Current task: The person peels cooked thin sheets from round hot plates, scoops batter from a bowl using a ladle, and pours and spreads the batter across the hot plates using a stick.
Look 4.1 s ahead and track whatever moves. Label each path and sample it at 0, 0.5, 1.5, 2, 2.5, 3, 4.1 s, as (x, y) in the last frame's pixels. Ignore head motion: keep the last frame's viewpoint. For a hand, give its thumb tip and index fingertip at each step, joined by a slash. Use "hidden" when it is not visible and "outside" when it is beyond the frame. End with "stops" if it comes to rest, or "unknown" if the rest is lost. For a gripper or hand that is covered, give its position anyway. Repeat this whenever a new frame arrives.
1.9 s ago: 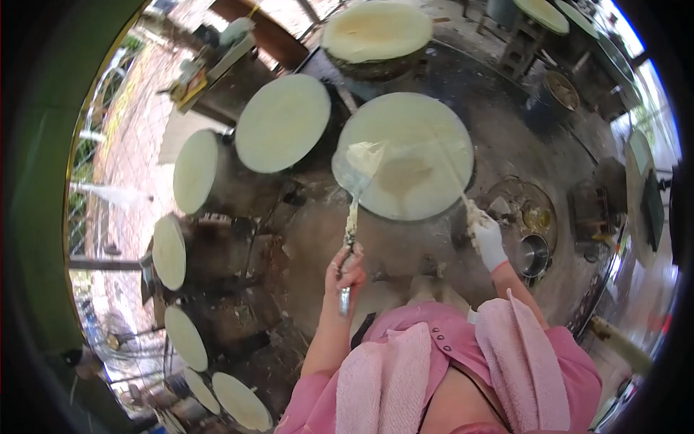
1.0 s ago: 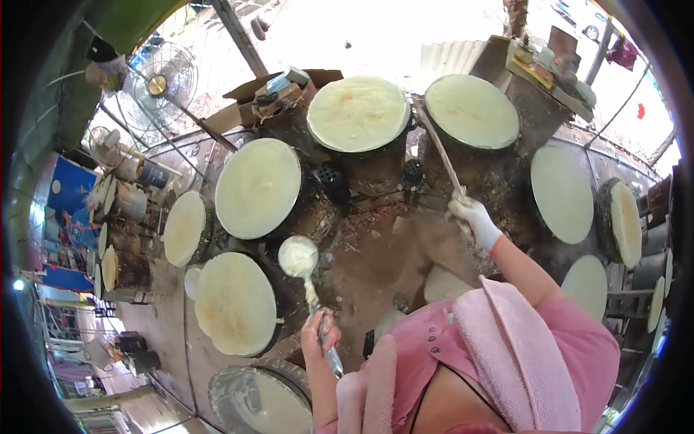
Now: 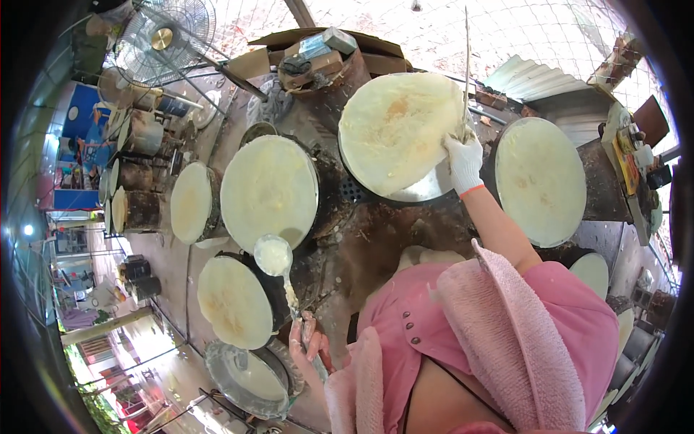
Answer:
metal ladle: (292, 299) (288, 286) (447, 309) (445, 341) (351, 413) outside (262, 428)
wooden spreading stick: (466, 81) (486, 82) (646, 337) (606, 313) (563, 262) (251, 355) (211, 330)
thin cooked round sheet: (401, 132) (402, 126) (612, 378) (612, 357) (600, 371) hidden hidden
left hand: (290, 324)/(303, 318) (285, 318)/(300, 308) (430, 322)/(439, 325) (423, 370)/(432, 357) (354, 423)/(363, 421) outside outside/(275, 433)
right hand: (446, 135)/(450, 127) (452, 140)/(456, 134) (628, 371)/(632, 367) (593, 355)/(599, 348) (555, 324)/(564, 311) (291, 361)/(281, 347) (245, 329)/(234, 319)

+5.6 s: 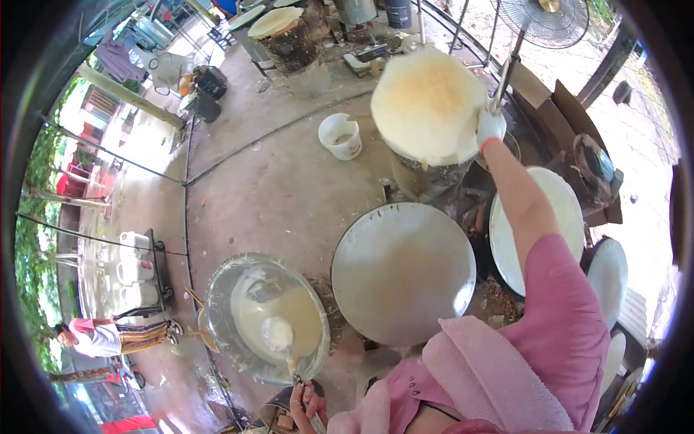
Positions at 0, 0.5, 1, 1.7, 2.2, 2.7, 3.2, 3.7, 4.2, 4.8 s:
metal ladle: (291, 365) (290, 372) (269, 358) (291, 347) (312, 317) (318, 377) (211, 398) (215, 343) (344, 326) (352, 254)
wooden spreading stick: (504, 78) (485, 105) (365, 321) (319, 357) (325, 349) (331, 404) (414, 391) (423, 364) (465, 291) (453, 250)
thin cooked round sheet: (429, 106) (424, 125) (437, 122) stops
left hand: (293, 400)/(301, 392) (292, 393)/(300, 389) (273, 360)/(277, 363) (293, 363)/(295, 365) (309, 335)/(309, 331) (314, 380)/(321, 388) (216, 408)/(226, 408) (230, 359)/(241, 362) (331, 331)/(343, 339) (378, 281)/(364, 274)
right hand: (477, 111)/(477, 109) (491, 133)/(491, 134) (395, 330)/(388, 329) (343, 381)/(348, 387) (336, 372)/(335, 379) (343, 428)/(345, 431) (408, 429)/(410, 419) (415, 392)/(417, 382) (476, 343)/(473, 333) (459, 299)/(458, 290)

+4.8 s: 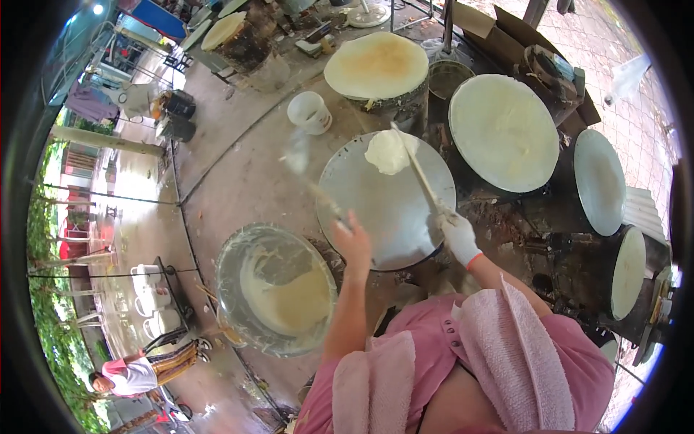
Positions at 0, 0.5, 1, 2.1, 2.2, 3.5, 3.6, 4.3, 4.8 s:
metal ladle: (321, 195) (315, 256) (318, 291) (343, 301) (340, 299) (313, 316) (312, 331) (351, 331) (365, 322)
wooden spreading stick: (419, 174) (392, 180) (405, 153) (373, 178) (366, 176) (364, 239) (383, 234) (412, 244) (424, 217)
left hand: (350, 212)/(338, 213) (332, 281)/(330, 280) (337, 305)/(340, 308) (365, 312)/(363, 314) (363, 309)/(361, 312) (335, 336)/(335, 337) (335, 345)/(337, 348) (374, 342)/(376, 346) (392, 336)/(395, 342)
right hand: (440, 218)/(438, 212) (435, 217)/(436, 216) (451, 181)/(442, 173) (421, 180)/(410, 178) (419, 175)/(407, 173) (387, 273)/(392, 272) (402, 269)/(408, 266) (444, 254)/(449, 252) (460, 228)/(458, 210)

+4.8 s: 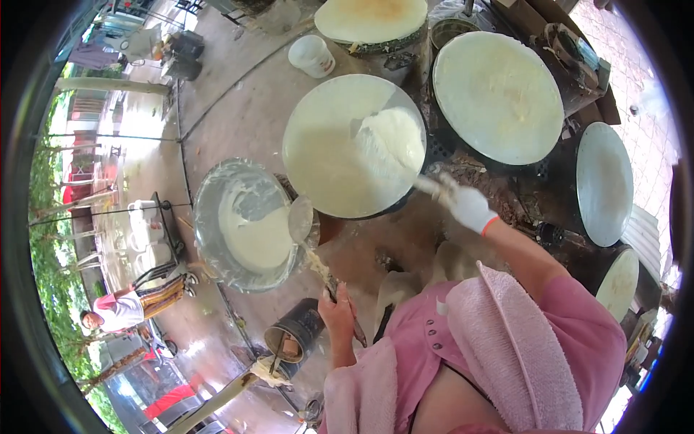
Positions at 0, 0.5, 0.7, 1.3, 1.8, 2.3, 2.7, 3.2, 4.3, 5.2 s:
metal ladle: (316, 264) (329, 259) (329, 237) (346, 140) (340, 175) (352, 118) (608, 190) (612, 179) (561, 130) (531, 162)
wooden spreading stick: (403, 168) (339, 136) (428, 152) (428, 157) (374, 192) (405, 190) (574, 239) (610, 219) (599, 176) (601, 182)
left hand: (340, 285)/(342, 292) (350, 281)/(352, 286) (352, 260)/(353, 268) (350, 153)/(349, 161) (336, 177)/(342, 179) (337, 138)/(353, 153) (594, 183)/(593, 200) (607, 196)/(600, 192) (554, 152)/(549, 153) (529, 189)/(523, 193)
right hand: (441, 189)/(444, 169) (404, 158)/(400, 138) (450, 180)/(443, 173) (438, 203)/(433, 204) (391, 220)/(387, 223) (422, 235)/(425, 230) (543, 288)/(551, 278) (591, 253)/(590, 251) (594, 222)/(591, 220) (610, 215)/(606, 208)

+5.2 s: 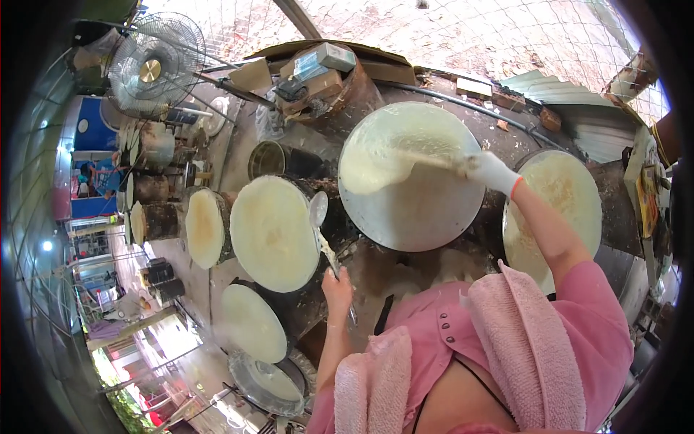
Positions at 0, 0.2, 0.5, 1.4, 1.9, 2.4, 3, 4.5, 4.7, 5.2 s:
metal ladle: (327, 250) (323, 230) (336, 217) (317, 250) (320, 273) (346, 278) (350, 284) (387, 206) (368, 208) (380, 231)
wooden spreading stick: (418, 158) (396, 172) (414, 149) (371, 208) (425, 214) (461, 187) (429, 119) (438, 231) (412, 234) (534, 276)
left hand: (342, 269)/(341, 274) (336, 247)/(332, 252) (342, 242)/(335, 245) (326, 277)/(326, 279) (332, 298)/(332, 302) (361, 305)/(360, 308) (364, 309)/(364, 311) (394, 215)/(392, 217) (359, 211)/(362, 214) (354, 230)/(354, 244)
right hand: (459, 169)/(452, 166) (455, 178)/(450, 176) (461, 169)/(454, 162) (395, 254)/(396, 250) (436, 256)/(442, 255) (474, 228)/(478, 230) (461, 155)/(466, 144) (435, 253)/(429, 259) (416, 255)/(412, 263) (502, 317)/(516, 309)

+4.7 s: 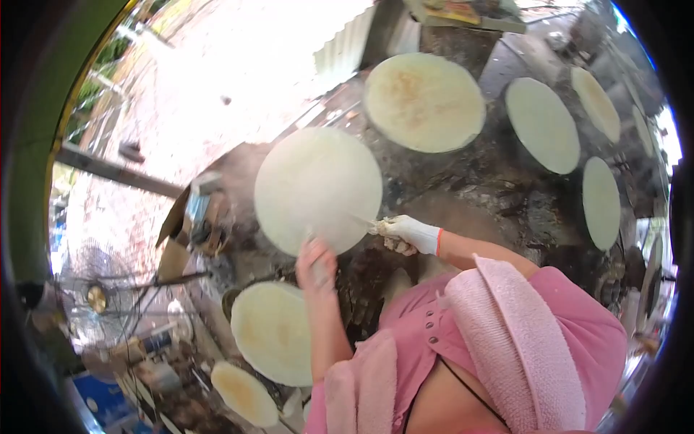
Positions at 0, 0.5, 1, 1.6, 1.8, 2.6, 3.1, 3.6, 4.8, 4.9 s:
metal ladle: (311, 237) (325, 231) (373, 197) (357, 196) (349, 195) (421, 163) (498, 219) (498, 368) (450, 417) (454, 421)
wooden spreading stick: (358, 219) (460, 137) (433, 56) (402, 28) (400, 6) hidden (571, 97) (580, 94) (453, 432) outside
thin cooked round sheet: (424, 102) (424, 102) (424, 102) (421, 100) (425, 86) (627, 91) (609, 109) (609, 111) hidden hidden
left hand: (309, 245)/(313, 244) (309, 249)/(318, 255) (366, 233)/(388, 219) (354, 226)/(368, 211) (345, 228)/(363, 210) (421, 197)/(423, 187) (505, 235)/(502, 220) (507, 389)/(517, 373) (452, 414)/(457, 413) (456, 420)/(462, 418)
right hand: (377, 227)/(383, 235) (483, 183)/(484, 167) (459, 91)/(463, 65) (446, 74)/(441, 65) (446, 63)/(439, 53) (636, 73)/(633, 63) (601, 123)/(599, 116) (591, 114)/(590, 103) (464, 425)/(470, 426) (474, 425)/(479, 425)

